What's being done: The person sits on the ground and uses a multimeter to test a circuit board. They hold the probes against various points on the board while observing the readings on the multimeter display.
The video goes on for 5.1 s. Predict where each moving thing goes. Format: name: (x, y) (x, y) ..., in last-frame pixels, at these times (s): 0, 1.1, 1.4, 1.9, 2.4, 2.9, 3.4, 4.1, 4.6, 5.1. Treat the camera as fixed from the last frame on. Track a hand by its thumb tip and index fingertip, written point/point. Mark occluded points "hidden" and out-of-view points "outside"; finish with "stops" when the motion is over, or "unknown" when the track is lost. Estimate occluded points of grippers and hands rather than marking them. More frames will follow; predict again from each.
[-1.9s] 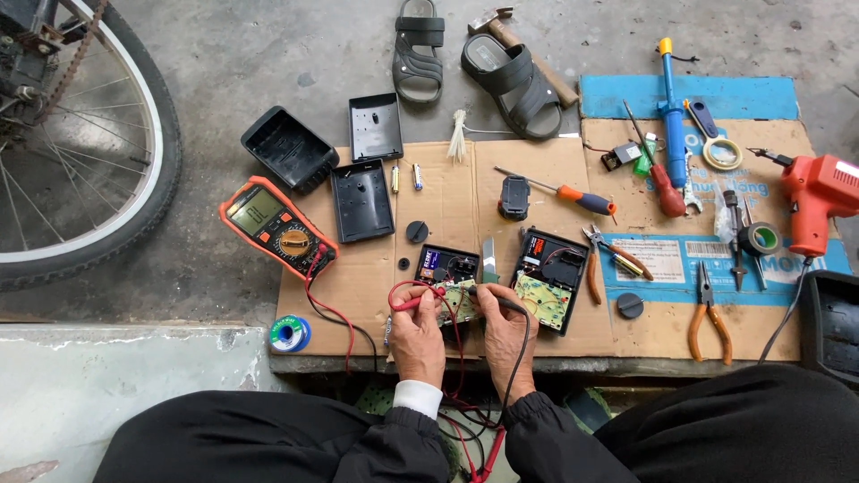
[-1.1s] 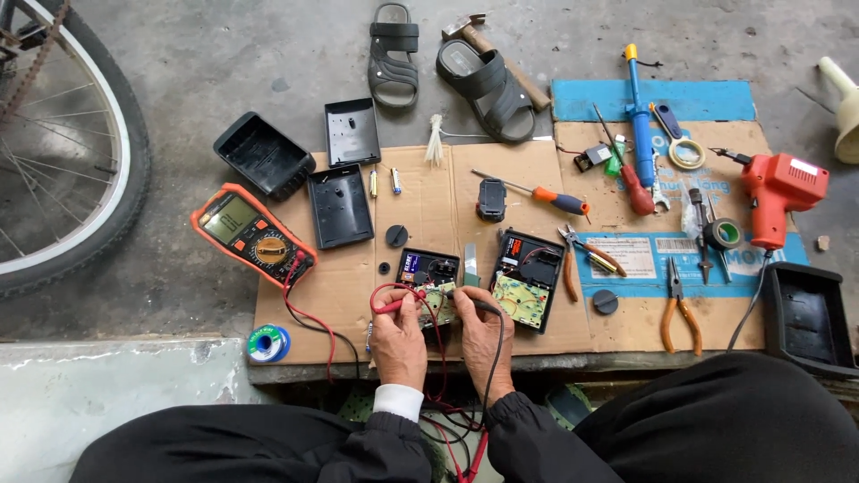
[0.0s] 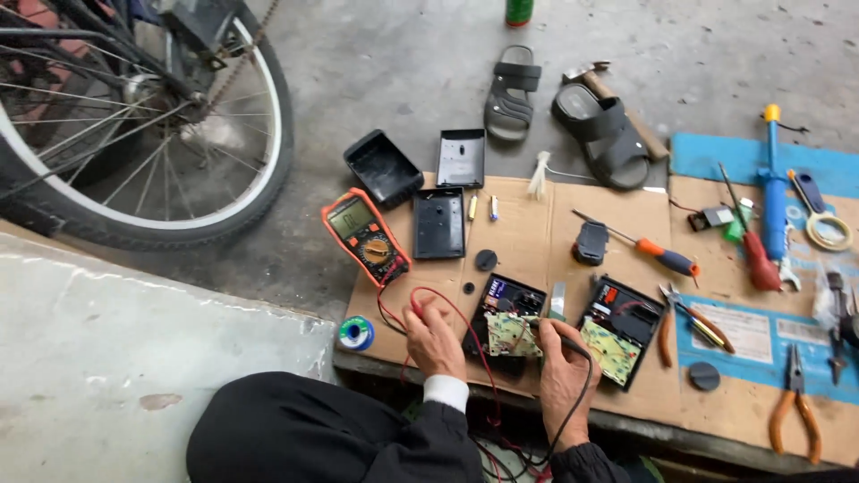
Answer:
red multimeter probe: (417, 310) (380, 253) (443, 284) (483, 296) (483, 319) stops
black multimeter probe: (556, 335) (552, 329) (584, 330) (567, 336) (551, 336) stops
left hand: (432, 310)/(444, 316) (373, 251)/(376, 262) (438, 294)/(447, 290) (475, 300)/(474, 275) (476, 303)/(486, 308) (496, 312)/(494, 312) (493, 316)/(492, 315) stops
right hand: (546, 326)/(539, 324) (539, 315)/(532, 316) (573, 319)/(565, 319) (558, 326)/(549, 323) (536, 330)/(539, 325) stops

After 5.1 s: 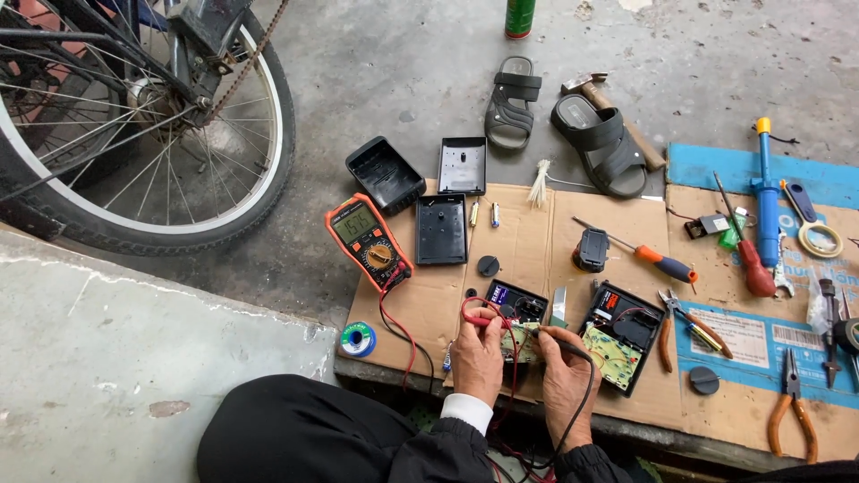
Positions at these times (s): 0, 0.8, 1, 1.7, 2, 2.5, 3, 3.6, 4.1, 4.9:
red multimeter probe: (489, 322) (488, 322) (487, 321) (478, 318) (482, 322) (481, 325) (492, 324) (556, 335) (591, 391) (586, 337)
black multimeter probe: (556, 341) (555, 342) (554, 341) (557, 338) (559, 341) (559, 344) (612, 392) (681, 382) stops
left hand: (494, 319)/(496, 322) (494, 320)/(495, 322) (494, 320)/(494, 321) (490, 317)/(488, 316) (493, 317)/(491, 316) (492, 318)/(488, 317) (500, 318)/(501, 319) (572, 336)/(567, 328) (606, 383)/(612, 388) (610, 337)/(606, 332)
right hand: (544, 335)/(540, 332) (543, 335)/(539, 332) (544, 335)/(539, 332) (538, 333)/(533, 330) (539, 333)/(541, 327) (541, 334)/(541, 328) (596, 389)/(592, 376) (666, 372)/(665, 363) (672, 368)/(672, 362) (657, 364)/(665, 362)

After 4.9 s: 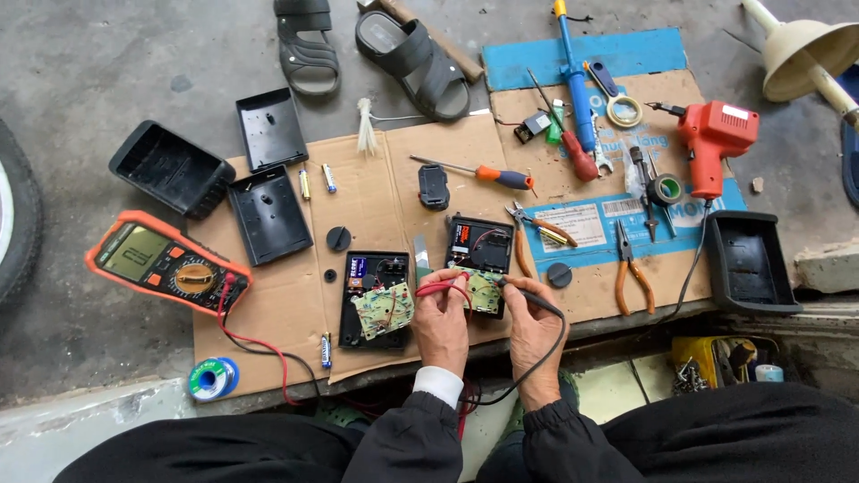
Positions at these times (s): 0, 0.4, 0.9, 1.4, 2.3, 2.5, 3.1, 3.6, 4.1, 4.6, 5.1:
red multimeter probe: (440, 284) (440, 284) (440, 284) (436, 286) (434, 285) (436, 285) (438, 285) (438, 286) (437, 286) (391, 304) (351, 323)
black multimeter probe: (526, 293) (524, 291) (522, 293) (513, 296) (512, 295) (513, 295) (514, 295) (515, 295) (516, 296) (504, 301) (421, 310)
left hand: (461, 276)/(458, 271) (463, 277)/(459, 273) (462, 274)/(459, 273) (450, 284)/(453, 281) (449, 286)/(449, 281) (451, 284)/(450, 281) (452, 286)/(452, 281) (452, 285)/(453, 281) (450, 287)/(455, 282) (410, 292)/(414, 292) (373, 307)/(368, 305)
right hand: (506, 286)/(512, 282) (505, 286)/(507, 282) (504, 289)/(507, 283) (497, 288)/(499, 287) (497, 288)/(498, 288) (498, 288)/(500, 287) (500, 287)/(500, 288) (502, 290)/(502, 287) (501, 289)/(502, 286) (486, 293)/(483, 293) (404, 308)/(404, 301)

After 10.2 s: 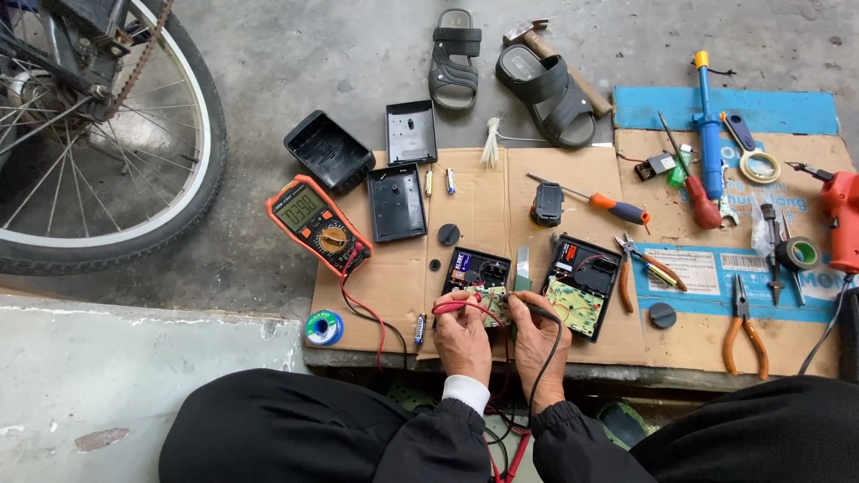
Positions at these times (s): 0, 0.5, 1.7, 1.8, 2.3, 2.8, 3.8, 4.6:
red multimeter probe: (456, 303) (456, 304) (455, 306) (456, 306) (489, 298) (549, 297) stops
black multimeter probe: (530, 306) (532, 306) (533, 307) (534, 307) (608, 313) (639, 318) stops
left hand: (471, 298)/(466, 296) (472, 297)/(468, 296) (472, 298)/(468, 296) (473, 298)/(468, 296) (508, 286)/(503, 283) (570, 293)/(564, 291) stops
right hand: (512, 300)/(513, 295) (512, 299)/(514, 294) (513, 300)/(514, 296) (515, 299)/(515, 295) (580, 296)/(582, 290) (623, 305)/(624, 302) stops

